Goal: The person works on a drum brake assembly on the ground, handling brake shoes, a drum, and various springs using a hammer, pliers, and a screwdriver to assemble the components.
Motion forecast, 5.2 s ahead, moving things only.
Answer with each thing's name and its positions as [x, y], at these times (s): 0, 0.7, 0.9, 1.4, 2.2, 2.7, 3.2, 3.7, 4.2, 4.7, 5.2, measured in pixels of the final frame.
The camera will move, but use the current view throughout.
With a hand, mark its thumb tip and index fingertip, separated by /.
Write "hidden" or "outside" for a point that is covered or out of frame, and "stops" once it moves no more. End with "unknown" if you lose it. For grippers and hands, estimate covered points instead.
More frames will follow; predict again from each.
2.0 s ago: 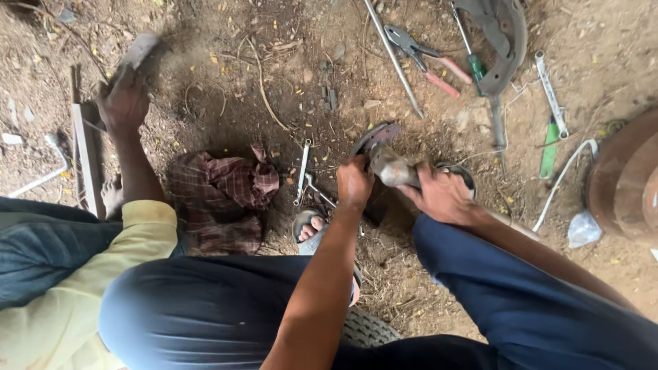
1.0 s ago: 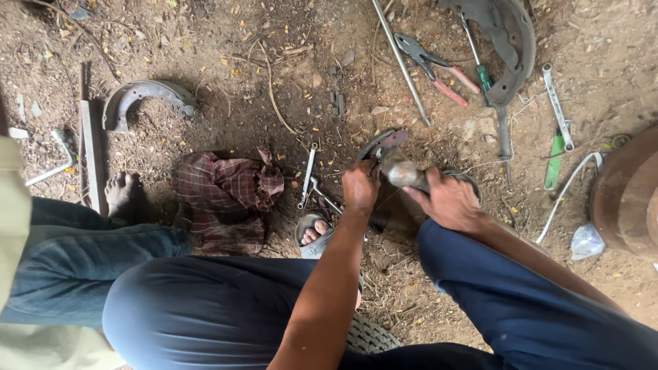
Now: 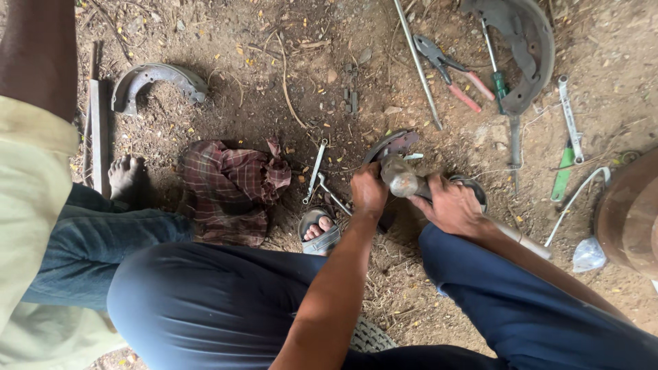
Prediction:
metal hammer: [425, 190] [425, 188] [428, 197] [425, 193] [519, 213] [529, 217] [529, 220] [458, 189] [479, 188] [531, 205] [529, 205]
rusty brake shoe with silver lever: [372, 160] [372, 165] [371, 173] [368, 176] [375, 167] [381, 168] [379, 169] [371, 164] [371, 162] [381, 160] [382, 157]
left hand: [380, 170]/[382, 162] [378, 178]/[376, 161] [364, 173]/[359, 161] [364, 172]/[361, 167] [390, 161]/[378, 148] [391, 165]/[386, 146] [383, 170]/[384, 150] [377, 169]/[372, 160] [384, 165]/[381, 153] [399, 152]/[388, 147] [395, 147]/[379, 135]
right hand: [415, 198]/[434, 178] [415, 199]/[433, 180] [415, 206]/[431, 183] [410, 199]/[430, 179] [493, 211]/[499, 228] [498, 213]/[502, 230] [497, 216]/[501, 233] [420, 197]/[436, 179] [444, 191]/[458, 184] [497, 199]/[498, 215] [494, 209]/[494, 223]

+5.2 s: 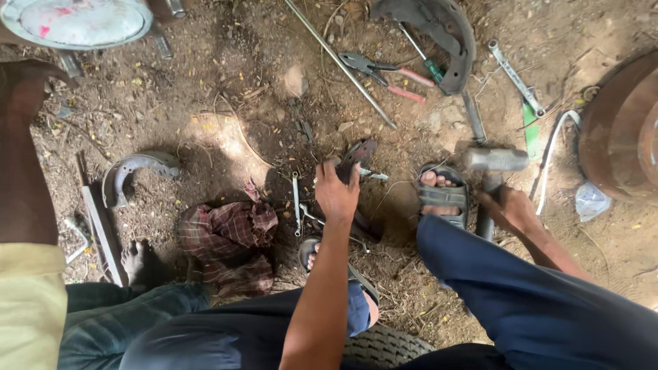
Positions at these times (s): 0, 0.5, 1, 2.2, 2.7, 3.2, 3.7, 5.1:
metal hammer: [491, 185] [503, 193] [486, 194] [537, 223] stops
grey metal adjuster strut: [475, 120] [475, 120] [475, 120] [488, 117] [571, 82] outside [480, 136] [471, 142]
left hand: [355, 167]/[337, 161] [347, 169]/[333, 164] [333, 167]/[326, 165] [361, 163]/[359, 157] [432, 171]/[428, 158] [503, 137]/[493, 100] [445, 162]/[448, 139] [437, 164]/[436, 152]
right hand: [479, 193]/[487, 207] [492, 157]/[503, 153] [465, 180]/[497, 141] [489, 128]/[484, 126] [568, 89]/[580, 80] outside [482, 147]/[476, 137] [456, 156]/[467, 133]

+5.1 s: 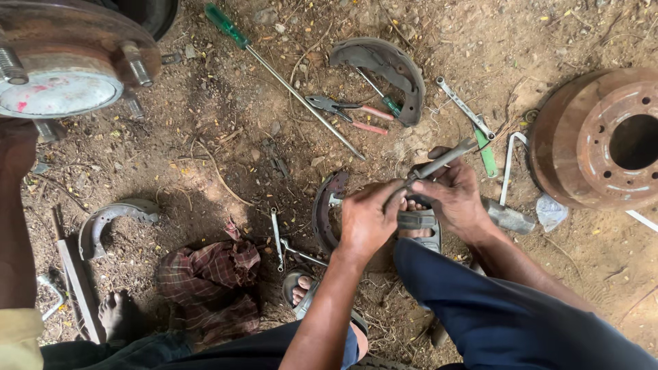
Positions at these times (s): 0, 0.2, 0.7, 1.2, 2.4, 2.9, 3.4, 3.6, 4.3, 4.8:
rusty brake shoe with silver lever: [321, 215] [321, 215] [321, 215] [321, 215] [321, 215] [321, 215] [319, 221] [319, 225] stops
wide grey brake shoe: [397, 66] [397, 66] [397, 66] [397, 66] [397, 66] [397, 66] [397, 66] [397, 66] [384, 60] [386, 77]
grey metal adjuster strut: [432, 168] [443, 168] [455, 167] [421, 164] [407, 171] [446, 132] [437, 138] [431, 140] stops
left hand: [402, 190]/[401, 180] [394, 183]/[399, 203] [405, 187]/[406, 199] [390, 187]/[384, 166] [387, 186]/[385, 178] [311, 180]/[307, 175] [329, 201]/[308, 196] [328, 205]/[308, 200] [296, 188]/[296, 183] [303, 186]/[304, 179]
right hand: [419, 182]/[427, 160] [431, 184]/[439, 157] [432, 180]/[444, 161] [409, 178]/[413, 159] [400, 190]/[399, 173] [436, 149]/[449, 149] [438, 152]/[448, 144] [437, 158]/[443, 153] [389, 86]/[409, 38] [400, 91]/[400, 79]

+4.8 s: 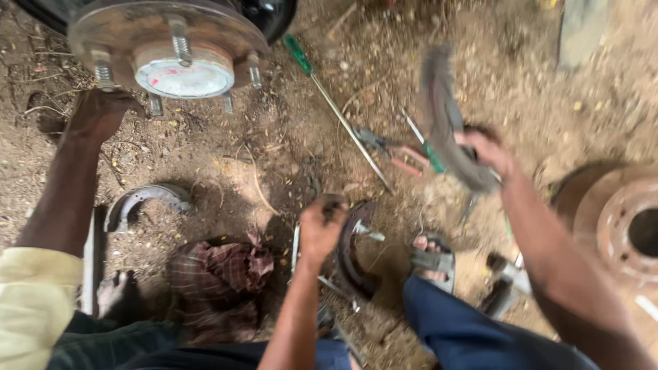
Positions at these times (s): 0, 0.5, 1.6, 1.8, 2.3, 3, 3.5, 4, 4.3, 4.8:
rusty brake shoe with silver lever: [345, 250] [345, 250] [345, 250] [349, 243] [315, 221] [339, 211] [339, 210] stops
wide grey brake shoe: [445, 123] [401, 196] [447, 214] [444, 215] [409, 199] [419, 188] stops
thin dark spring: [314, 180] [314, 180] [314, 180] hidden hidden hidden hidden hidden [308, 186] [304, 195]
left hand: [341, 207]/[342, 200] [378, 169]/[364, 155] [360, 196]/[350, 200] [363, 216]/[342, 218] [309, 192]/[297, 198] [340, 180]/[325, 184] [347, 181]/[327, 192] [303, 185]/[297, 194] [317, 191]/[308, 189] [310, 192]/[307, 189]
right hand: [452, 139]/[452, 127] [406, 222]/[390, 193] [443, 217]/[455, 205] [443, 227]/[452, 220] [412, 197]/[420, 168] [434, 187]/[435, 178] [421, 189]/[431, 181] [440, 193]/[450, 183] [458, 197]/[463, 190] [460, 200]/[466, 191]

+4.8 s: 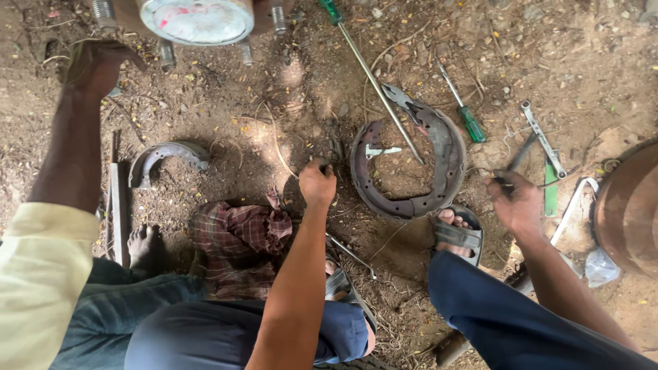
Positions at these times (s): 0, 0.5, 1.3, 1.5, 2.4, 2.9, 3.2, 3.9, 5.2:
rusty brake shoe with silver lever: [360, 179] [360, 179] [360, 179] [360, 179] [360, 179] [360, 179] [360, 179] [363, 183] [361, 199]
grey metal adjuster strut: [519, 156] [519, 156] [519, 156] [519, 156] [519, 156] [519, 156] [527, 167] [545, 152] [432, 156]
thin dark spring: [324, 168] [328, 158] [310, 170] [306, 173] [302, 180] [327, 169] [343, 168] hidden [355, 164]
left hand: [329, 166]/[327, 162] [334, 166]/[325, 157] [316, 172]/[309, 162] [311, 174]/[309, 165] [307, 178]/[305, 170] [333, 165]/[329, 165] [351, 164]/[347, 160] [371, 156]/[351, 164] [358, 168]/[347, 163]
right hand: [491, 181]/[497, 171] [488, 182]/[490, 174] [489, 185]/[488, 178] [487, 187]/[489, 176] [496, 186]/[492, 179] [526, 181]/[530, 177] [504, 176]/[515, 177] [513, 164]/[515, 156] [408, 163]/[415, 153]

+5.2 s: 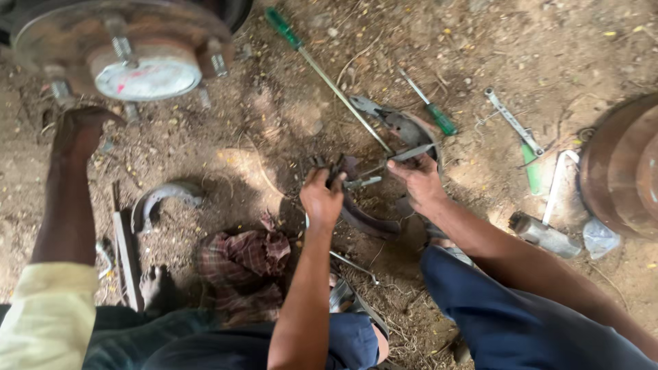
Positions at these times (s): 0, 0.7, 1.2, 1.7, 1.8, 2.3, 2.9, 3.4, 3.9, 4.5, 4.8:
rusty brake shoe with silver lever: [347, 206] [356, 219] [355, 226] [353, 230] [353, 229] [354, 230] [292, 246] [278, 253] [309, 241] [328, 236] [329, 236]
grey metal adjuster strut: [399, 159] [391, 193] [393, 203] [388, 207] [389, 203] [393, 197] [313, 201] [278, 206] [335, 214] [383, 219] [386, 219]
dark coil spring: [323, 164] [323, 164] [323, 164] [323, 164] [323, 164] [323, 164] [323, 164] [321, 160] [406, 169] [378, 180] [373, 180]
thin dark spring: [335, 173] [342, 195] [342, 201] [340, 203] [340, 202] [338, 203] [271, 225] [251, 237] [295, 209] [324, 206] [325, 205]
left hand: [342, 175]/[331, 171] [352, 205]/[336, 175] [359, 209]/[347, 188] [357, 211]/[347, 190] [357, 211]/[348, 195] [356, 212]/[349, 196] [288, 228]/[282, 219] [269, 235]/[258, 224] [310, 217]/[295, 193] [335, 218]/[328, 195] [336, 220]/[329, 192]
right hand: [390, 165]/[395, 154] [385, 191]/[391, 184] [385, 200]/[387, 195] [398, 190]/[397, 183] [398, 191]/[399, 185] [386, 212]/[386, 210] [352, 169]/[350, 155] [325, 167]/[329, 151] [415, 167]/[420, 157] [382, 176]/[382, 176] [377, 174]/[377, 174]

